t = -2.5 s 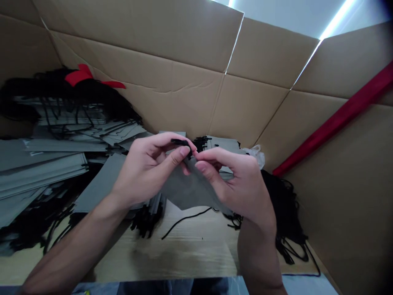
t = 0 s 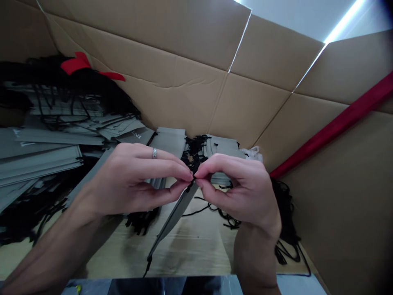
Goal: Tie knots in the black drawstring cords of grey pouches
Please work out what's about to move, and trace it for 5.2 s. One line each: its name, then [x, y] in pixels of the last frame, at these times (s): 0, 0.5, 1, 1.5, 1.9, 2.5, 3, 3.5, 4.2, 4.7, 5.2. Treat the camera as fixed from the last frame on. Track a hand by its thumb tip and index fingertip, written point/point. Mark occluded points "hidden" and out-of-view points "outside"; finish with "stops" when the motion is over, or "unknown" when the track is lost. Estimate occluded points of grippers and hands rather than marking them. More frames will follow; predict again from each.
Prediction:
grey drawstring pouch with black cord: [174, 216] [193, 209] [182, 217] [193, 207] [182, 234] [193, 206] [186, 212] [184, 208] [187, 205] [191, 209] [186, 223]
left hand: [187, 181]/[192, 184] [189, 180]/[187, 186] [186, 176]/[189, 179] [189, 177]/[188, 182] [189, 185]/[190, 187] [184, 177]/[189, 184] [185, 174]/[188, 177] [184, 175]/[189, 180] [187, 176]/[192, 177] [186, 177]/[189, 183] [191, 186]/[192, 186]
right hand: [201, 178]/[198, 185] [202, 181]/[201, 185] [202, 177]/[199, 181] [202, 178]/[200, 184] [200, 185]/[198, 185] [203, 176]/[197, 182] [200, 177]/[195, 177] [201, 175]/[195, 182] [203, 174]/[198, 179] [205, 176]/[200, 184] [206, 184]/[205, 190]

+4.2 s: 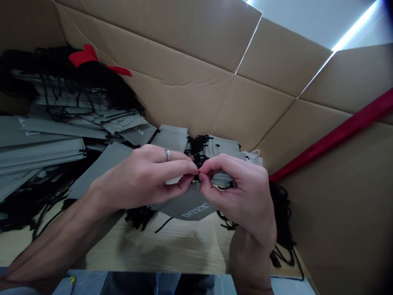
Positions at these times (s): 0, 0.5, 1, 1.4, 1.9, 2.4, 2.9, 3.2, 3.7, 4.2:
grey drawstring pouch with black cord: [189, 203] [192, 207] [188, 220] [197, 207] [202, 203] [199, 203] [190, 229] [199, 203] [197, 212] [201, 205]
left hand: [190, 174]/[195, 176] [190, 176]/[193, 182] [194, 184]/[196, 185] [193, 174]/[197, 180] [194, 174]/[198, 178] [197, 173]/[198, 179] [198, 178]/[198, 178] [199, 173]/[202, 174] [200, 171]/[199, 173] [197, 179]/[198, 183]
right hand: [206, 173]/[201, 178] [208, 176]/[203, 183] [209, 184]/[208, 189] [211, 173]/[207, 182] [209, 176]/[204, 178] [212, 173]/[207, 177] [211, 175]/[210, 176] [213, 171]/[207, 177] [213, 170]/[208, 181] [210, 170]/[203, 182]

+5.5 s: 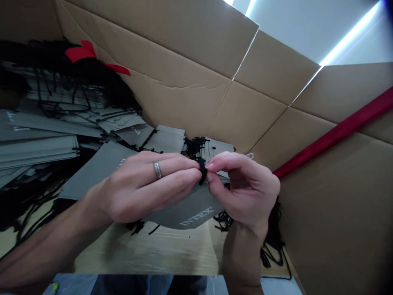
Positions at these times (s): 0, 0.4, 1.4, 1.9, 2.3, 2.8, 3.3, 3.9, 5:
grey drawstring pouch with black cord: [187, 211] [184, 212] [192, 206] [189, 215] [198, 201] [195, 204] [202, 208] [204, 201] [208, 195]
left hand: [188, 181]/[198, 177] [192, 175]/[191, 184] [191, 203]/[202, 198] [191, 202]/[204, 198] [198, 180]/[203, 181] [220, 214]/[214, 186] [201, 186]/[203, 185] [202, 175]/[205, 175] [203, 174]/[207, 178]
right hand: [209, 173]/[207, 174] [205, 179]/[206, 183] [208, 176]/[202, 180] [212, 178]/[211, 186] [213, 174]/[214, 177] [213, 174]/[207, 182] [215, 177]/[215, 181] [215, 172]/[215, 172] [219, 172]/[219, 173]

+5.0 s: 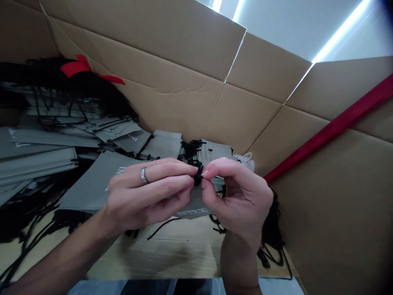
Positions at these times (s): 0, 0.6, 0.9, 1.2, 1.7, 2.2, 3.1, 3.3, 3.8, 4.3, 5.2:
grey drawstring pouch with black cord: [193, 203] [195, 207] [196, 203] [199, 211] [195, 204] [195, 206] [196, 222] [197, 217] [199, 217] [192, 206] [169, 248]
left hand: [190, 182]/[192, 187] [193, 180]/[198, 180] [191, 183]/[195, 183] [191, 182]/[195, 186] [191, 183]/[193, 185] [187, 179]/[192, 181] [180, 204]/[205, 199] [182, 202]/[200, 198] [192, 192]/[191, 197] [194, 193]/[199, 185] [188, 210]/[183, 233]
right hand: [206, 179]/[203, 182] [204, 176]/[202, 179] [205, 180]/[200, 180] [207, 183]/[204, 185] [206, 180]/[204, 182] [206, 179]/[205, 181] [205, 186]/[205, 187] [206, 189]/[205, 191] [206, 188]/[208, 193] [207, 182]/[208, 186] [204, 207]/[207, 208]

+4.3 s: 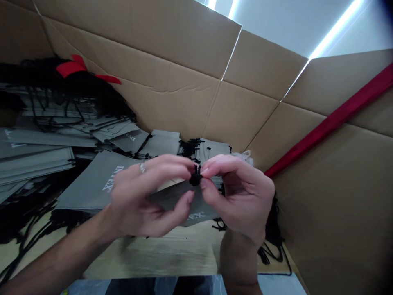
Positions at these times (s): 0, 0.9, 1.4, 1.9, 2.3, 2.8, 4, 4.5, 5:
grey drawstring pouch with black cord: [187, 201] [164, 243] [162, 230] [168, 212] [173, 212] [173, 219] [161, 231] [173, 215] [178, 207]
left hand: [190, 189]/[194, 180] [183, 206]/[179, 229] [182, 204]/[167, 216] [181, 188]/[179, 198] [188, 180]/[192, 183] [190, 182]/[183, 195] [181, 188]/[172, 204] unknown
right hand: [202, 178]/[202, 180] [199, 203]/[202, 203] [197, 214]/[202, 184] [198, 188]/[200, 183] [198, 185]/[200, 175] [210, 174]/[203, 177] [195, 189]/[192, 178] [204, 180]/[194, 184] [202, 179]/[194, 183]

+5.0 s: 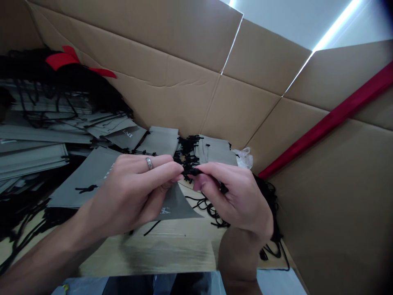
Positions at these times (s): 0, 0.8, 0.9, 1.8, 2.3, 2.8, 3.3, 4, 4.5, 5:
grey drawstring pouch with black cord: [173, 205] [152, 229] [153, 225] [131, 261] [147, 235] [143, 241] [146, 219] [91, 240] [184, 194] [191, 189]
left hand: [173, 175]/[180, 184] [175, 180]/[165, 197] [175, 179]/[166, 196] unknown
right hand: [199, 176]/[191, 180] [204, 170]/[193, 159] [196, 186]/[195, 158] [186, 221]/[187, 208] [189, 186]/[196, 179] [189, 172]/[195, 166] [192, 168]/[200, 149] [165, 201]/[157, 178] [181, 174]/[192, 162] [194, 161]/[194, 163]

